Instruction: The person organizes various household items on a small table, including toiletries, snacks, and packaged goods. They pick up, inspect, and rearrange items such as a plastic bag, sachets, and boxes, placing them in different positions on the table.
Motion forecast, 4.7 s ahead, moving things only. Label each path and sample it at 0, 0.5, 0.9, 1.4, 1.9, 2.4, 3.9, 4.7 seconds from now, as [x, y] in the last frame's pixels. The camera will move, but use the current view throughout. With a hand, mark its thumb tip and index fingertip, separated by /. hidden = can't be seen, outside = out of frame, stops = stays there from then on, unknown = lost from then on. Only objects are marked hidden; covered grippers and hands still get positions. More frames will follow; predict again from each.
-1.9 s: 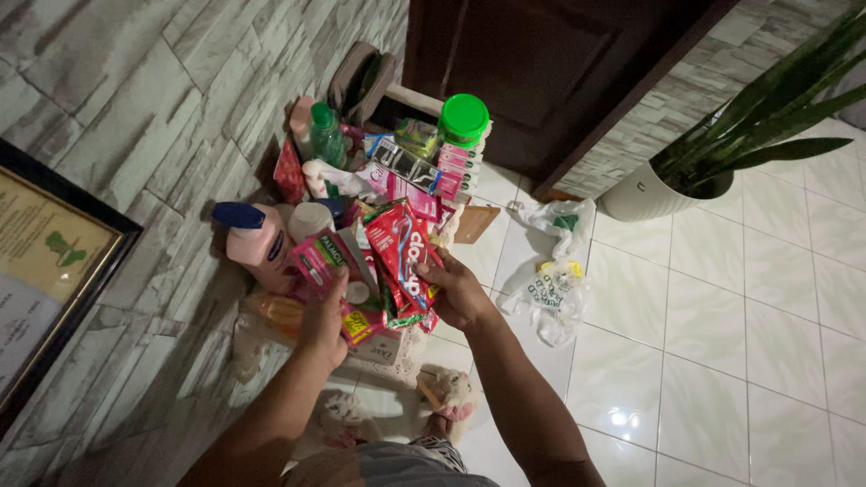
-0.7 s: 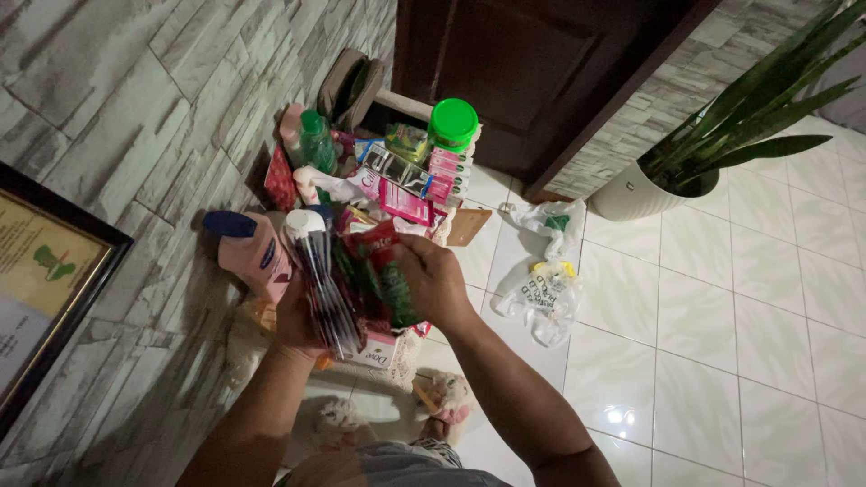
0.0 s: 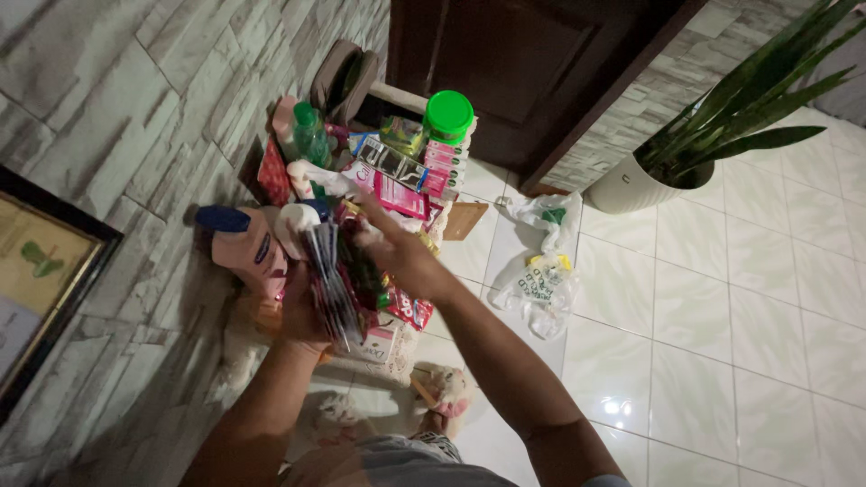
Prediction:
stack of Palmolive and Closeup sachets: [342, 281] [335, 276] [357, 272] [377, 262] [413, 252] [407, 271] [457, 284] [438, 286]
gold and pink Pantene sachet strip: [421, 240] [421, 240] [421, 240] [421, 240] [421, 240] [421, 240] [396, 223] [357, 255]
pink sachet with printed back: [401, 198] [401, 198] [401, 198] [401, 198] [401, 198] [401, 198] [401, 198] [377, 199]
left hand: [299, 260]/[339, 243] [291, 264]/[318, 257] [325, 262]/[348, 252] [373, 263]/[344, 235] [427, 295]/[374, 217] [407, 313]/[380, 233] [367, 252]/[369, 246] [370, 164]/[368, 151]
right hand: [373, 237]/[371, 194] [406, 300]/[415, 283] [410, 253]/[405, 243] [385, 285]/[403, 230] [397, 290]/[426, 245] [388, 308]/[430, 256] [451, 294]/[453, 289] [435, 308]/[438, 262]

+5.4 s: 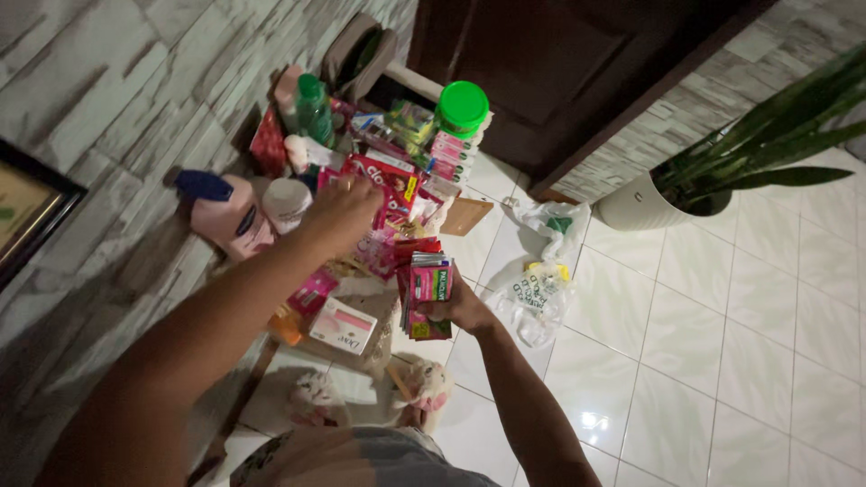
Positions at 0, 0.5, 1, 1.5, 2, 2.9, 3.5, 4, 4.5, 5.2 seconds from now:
stack of Palmolive and Closeup sachets: [426, 291] [368, 294] [384, 295] [411, 300] [418, 296] [423, 299] [301, 278] [259, 267] [245, 249] [291, 246]
pink sachet with printed back: [338, 189] [335, 216] stops
bright pink pouch: [311, 292] [293, 285] [333, 203] [365, 138] [344, 101] stops
long clear toothbrush pack: hidden hidden hidden hidden [309, 275] [398, 183] [399, 136] stops
left hand: [365, 211]/[375, 196] [310, 297]/[309, 292] [313, 258]/[316, 249] [355, 131]/[346, 118] [338, 285]/[344, 273] [390, 174]/[383, 156] [357, 336]/[316, 289] [364, 339]/[359, 309] [355, 348]/[330, 311] [323, 319]/[309, 283]
right hand: [422, 311]/[425, 263] [394, 305]/[394, 242] [412, 307]/[410, 246] [424, 312]/[428, 265] [427, 309]/[431, 261] [429, 311]/[432, 267] [368, 299]/[360, 248] [337, 279]/[328, 226] [311, 303]/[313, 237] [349, 328]/[343, 292]

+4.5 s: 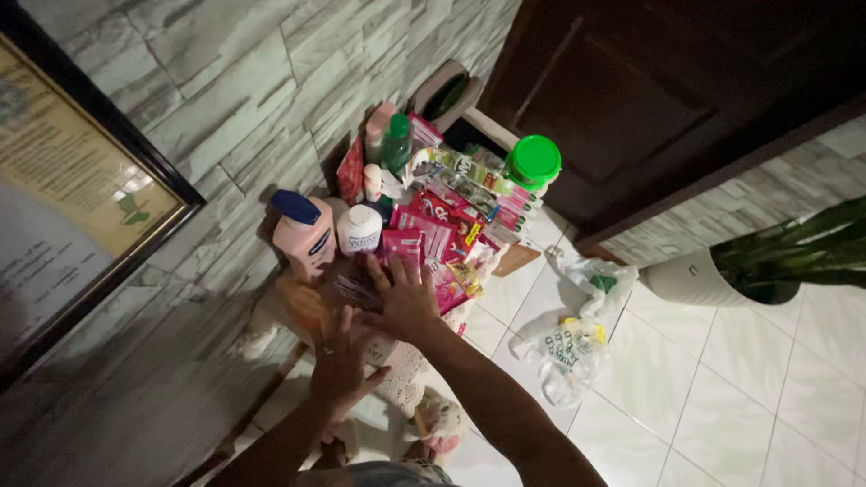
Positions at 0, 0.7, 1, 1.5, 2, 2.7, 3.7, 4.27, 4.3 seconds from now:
stack of Palmolive and Closeup sachets: [359, 281] [401, 288] [424, 296] [431, 301] [445, 323] [445, 323] hidden hidden hidden
gold and pink Pantene sachet strip: [463, 279] [463, 279] [463, 279] [463, 279] [444, 280] [474, 291] [399, 345] stops
pink Calla sachet: [447, 287] [447, 287] [447, 287] [452, 288] [485, 306] [529, 315] [434, 301] [470, 346] [463, 345]
pink sachet with printed back: [401, 249] [401, 249] [401, 249] [401, 249] [436, 241] [453, 267] [356, 285] [441, 329] [434, 327]
left hand: [388, 370]/[372, 330] [368, 337]/[361, 299] [385, 317]/[381, 303] [385, 321]/[375, 280] [430, 260]/[429, 258] [416, 264]/[414, 246] [345, 281]/[339, 276] [423, 315]/[419, 291] [417, 309]/[417, 289]
right hand: [357, 318]/[372, 256] [387, 349]/[388, 313] [397, 308]/[421, 280] [429, 301]/[462, 278] [466, 308]/[466, 302] [499, 309]/[492, 301] [453, 290]/[432, 280] [451, 310]/[442, 288] [447, 312]/[439, 290]

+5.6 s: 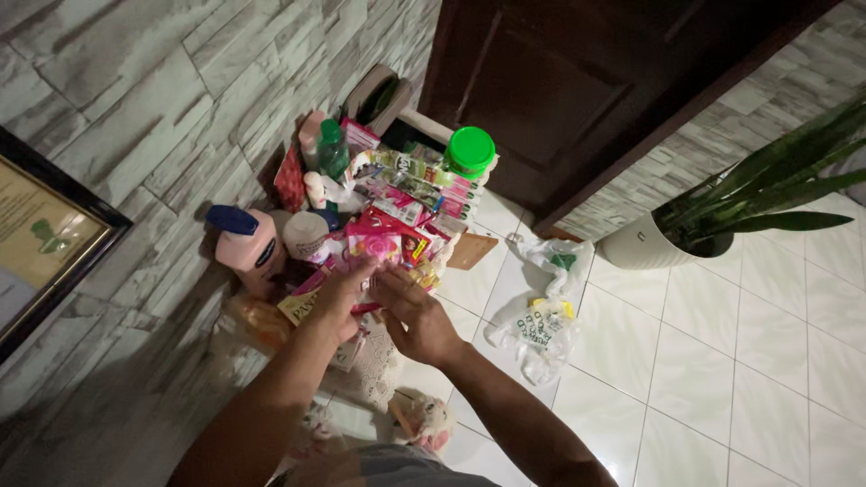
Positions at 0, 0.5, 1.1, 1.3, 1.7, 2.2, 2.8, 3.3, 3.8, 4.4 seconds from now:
pink Calla sachet: [374, 264] [360, 268] [368, 259] [421, 288] [369, 271] [371, 245] [351, 219] [318, 213] stops
red Closeup toothpaste sachet: [401, 239] [393, 247] [401, 241] [403, 242] [406, 243] [406, 243] [406, 243] [401, 240] [396, 237] [405, 169]
left hand: [370, 259]/[373, 259] [325, 251]/[352, 246] [348, 247]/[360, 242] [402, 265]/[409, 258] [370, 272]/[372, 264] [358, 246]/[367, 243] [347, 213]/[348, 205] [308, 205]/[310, 196] stops
right hand: [392, 310]/[375, 289] [411, 260]/[406, 257] [467, 256]/[460, 253] [429, 261]/[431, 254] [409, 216]/[411, 203] [404, 211]/[398, 209] [410, 246]/[406, 223] [368, 245]/[372, 203] [407, 242]/[414, 231] [375, 236]/[375, 231]

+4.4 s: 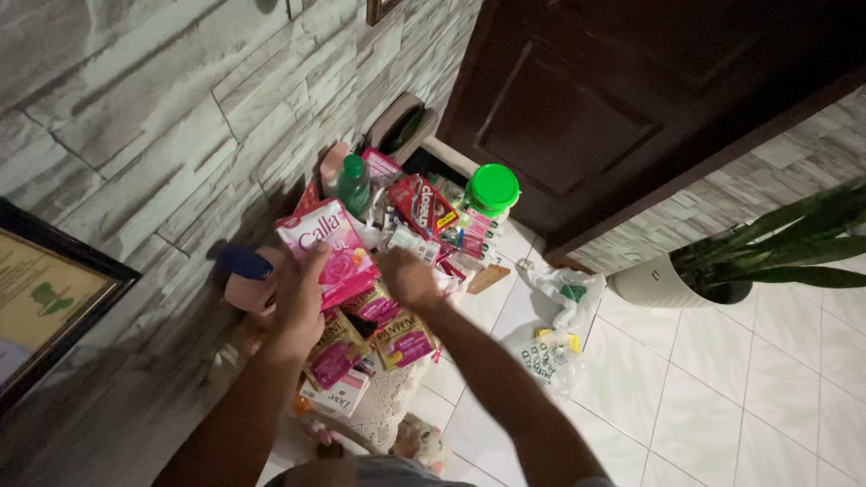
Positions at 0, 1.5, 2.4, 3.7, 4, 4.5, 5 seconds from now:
gold and pink Pantene sachet strip: [372, 331] [408, 332] [407, 311] [391, 326] stops
pink Calla sachet: [330, 250] [364, 258] [331, 304] [395, 255] [399, 238] [405, 231] [408, 238]
red Closeup toothpaste sachet: [422, 206] [422, 206] [422, 206] [415, 197] [417, 195] [439, 222] [446, 273]
left hand: [321, 249]/[322, 237] [356, 249]/[366, 245] [322, 301]/[331, 292] [387, 247]/[391, 239] [402, 231]/[399, 229] [405, 224]/[372, 191] [408, 241]/[393, 217]
right hand: [386, 270]/[386, 264] [433, 311]/[437, 298] [357, 344]/[359, 308] [423, 212]/[437, 196] [423, 215]/[428, 213] [442, 231]/[457, 219] [458, 297]/[464, 279]

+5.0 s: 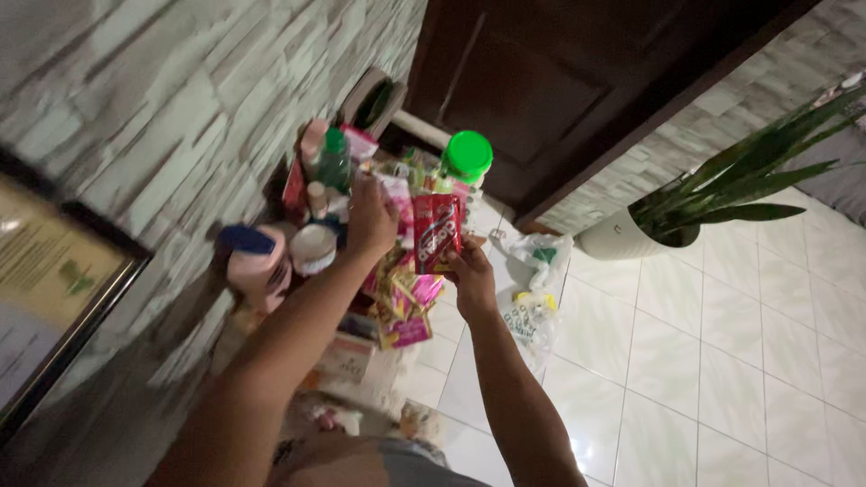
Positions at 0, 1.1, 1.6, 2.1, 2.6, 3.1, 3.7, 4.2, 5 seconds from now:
stack of Palmolive and Closeup sachets: [355, 322] [323, 302] [319, 304] [310, 303] [326, 314] stops
gold and pink Pantene sachet strip: [403, 300] [403, 300] [403, 300] [403, 300] [403, 300] [403, 300] [396, 277] [408, 280] [415, 275]
red Closeup toothpaste sachet: [437, 233] [351, 317] [321, 305] [309, 299] hidden hidden hidden hidden hidden
left hand: [396, 207]/[378, 185] [356, 353]/[338, 310] [349, 358]/[331, 328] [346, 357]/[331, 327] [355, 357]/[329, 303] [365, 345]/[359, 298] [386, 295]/[372, 279] [390, 254]/[390, 246] [399, 249]/[393, 227]
right hand: [450, 255]/[454, 238] [383, 326]/[378, 307] [369, 309]/[360, 294] [331, 325]/[323, 303] [386, 336]/[397, 307] [386, 333]/[385, 314] [418, 288]/[444, 272] [426, 273]/[437, 258] [451, 280]/[451, 281]

